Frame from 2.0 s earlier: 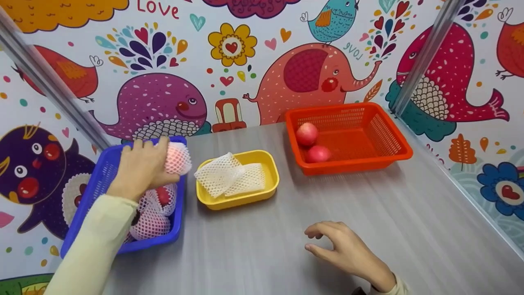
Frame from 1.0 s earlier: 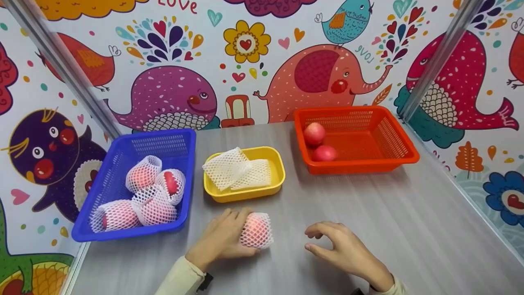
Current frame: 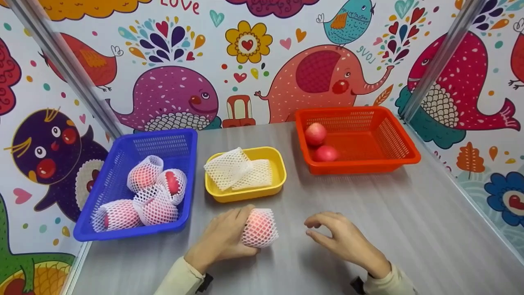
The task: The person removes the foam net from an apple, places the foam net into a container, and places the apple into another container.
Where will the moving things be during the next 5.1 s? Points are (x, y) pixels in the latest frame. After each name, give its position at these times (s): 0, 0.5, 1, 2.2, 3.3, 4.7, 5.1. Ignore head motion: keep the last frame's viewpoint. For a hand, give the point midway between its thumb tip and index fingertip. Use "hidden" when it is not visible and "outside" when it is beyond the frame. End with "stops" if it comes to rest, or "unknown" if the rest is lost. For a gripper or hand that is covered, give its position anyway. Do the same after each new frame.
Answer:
red apple: (258, 228) (271, 226) (270, 222) (294, 218) (307, 220) (315, 198) (341, 133)
white foam net: (260, 228) (272, 226) (273, 222) (268, 217) (261, 177) (254, 174) (254, 174)
left hand: (255, 233) (269, 229) (272, 226) (242, 221) (242, 188) (238, 233) (237, 236)
right hand: (305, 234) (286, 222) (282, 225) (295, 225) (306, 226) (317, 202) (340, 139)

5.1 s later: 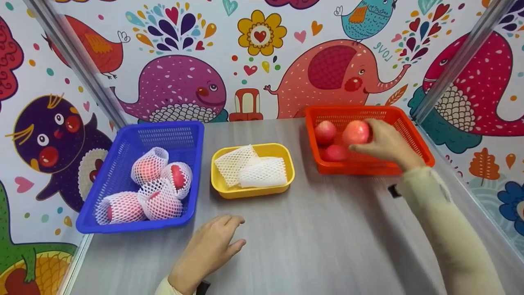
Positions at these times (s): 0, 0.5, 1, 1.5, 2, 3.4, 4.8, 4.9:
red apple: (357, 134) (355, 137) (348, 143) stops
red apple: (177, 178) (177, 178) (177, 178) (177, 178) (177, 178) (177, 180) (202, 174) (211, 180)
white foam net: (178, 179) (178, 179) (178, 179) (178, 179) (178, 179) (180, 182) (206, 175) (214, 181)
left hand: (244, 236) (241, 241) (241, 241) (247, 234) (252, 233) (183, 171) (209, 177) (217, 183)

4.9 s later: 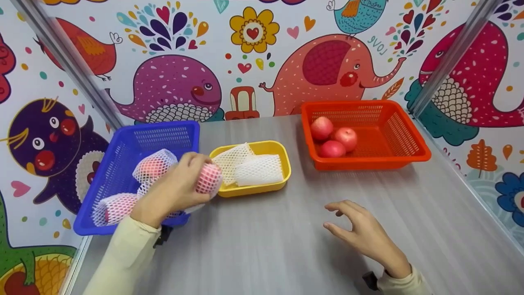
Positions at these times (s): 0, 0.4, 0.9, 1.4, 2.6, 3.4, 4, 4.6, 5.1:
red apple: (206, 179) (233, 203) (257, 226) (256, 221) (281, 223) (302, 218) (319, 216) (322, 217) (323, 214)
white foam net: (209, 179) (237, 203) (260, 225) (258, 220) (284, 222) (294, 217) (271, 146) (265, 153) (258, 149)
left hand: (212, 182) (240, 210) (259, 234) (263, 224) (281, 227) (269, 222) (250, 154) (250, 166) (250, 169)
right hand: (324, 222) (322, 223) (320, 226) (317, 226) (292, 226) (306, 221) (319, 222) (322, 223) (323, 220)

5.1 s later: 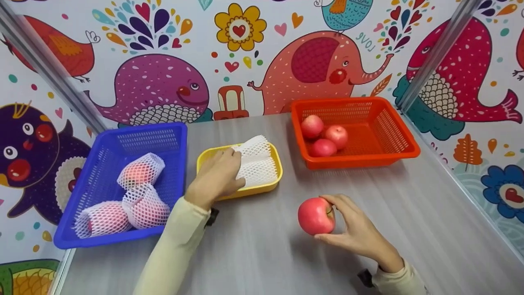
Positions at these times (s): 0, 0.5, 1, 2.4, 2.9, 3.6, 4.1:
red apple: (316, 216) (318, 209) (333, 184) (351, 149) stops
left hand: (241, 172) (243, 222) (243, 233) (240, 237) (240, 234) (238, 230) (230, 222)
right hand: (317, 222) (319, 214) (334, 188) (350, 150) (332, 179) (311, 206) (307, 210)

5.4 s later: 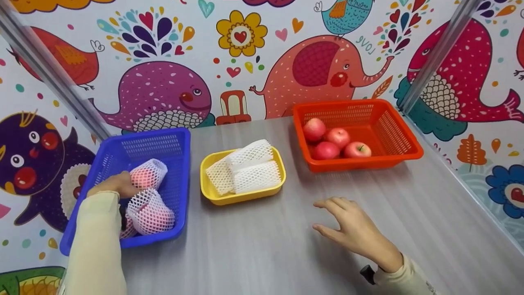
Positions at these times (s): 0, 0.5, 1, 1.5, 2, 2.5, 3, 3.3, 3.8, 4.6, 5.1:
red apple: (144, 178) (147, 177) (150, 170) (173, 171) (215, 200) (247, 230) (250, 237) (252, 239) (268, 240) (280, 237) (301, 226)
white foam net: (149, 175) (153, 175) (158, 168) (181, 170) (222, 198) (254, 229) (257, 235) (257, 238) (271, 240) (275, 238) (233, 193)
left hand: (139, 186) (142, 182) (147, 173) (172, 177) (217, 204) (246, 233) (250, 241) (250, 243) (265, 241) (251, 245) (210, 214)
right hand: (313, 221) (312, 223) (312, 224) (308, 226) (309, 226) (305, 227) (292, 228) (277, 237) (276, 244) (286, 241) (301, 230)

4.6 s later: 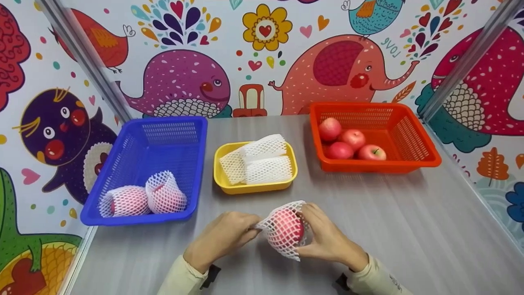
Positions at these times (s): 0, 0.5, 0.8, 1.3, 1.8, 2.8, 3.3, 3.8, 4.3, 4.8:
red apple: (287, 228) (309, 219) (312, 220) (314, 220) (318, 215) (375, 146) (397, 149) (395, 153) stops
white foam net: (282, 229) (246, 181) (227, 154) (232, 154) (228, 160) stops
left hand: (258, 233) (221, 199) (210, 174) (226, 176) (230, 190) (234, 224) (234, 227) (233, 226) (242, 222) (252, 224)
right hand: (293, 233) (309, 224) (311, 225) (313, 226) (317, 222) (372, 151) (393, 160) (389, 156) (343, 181) (317, 212)

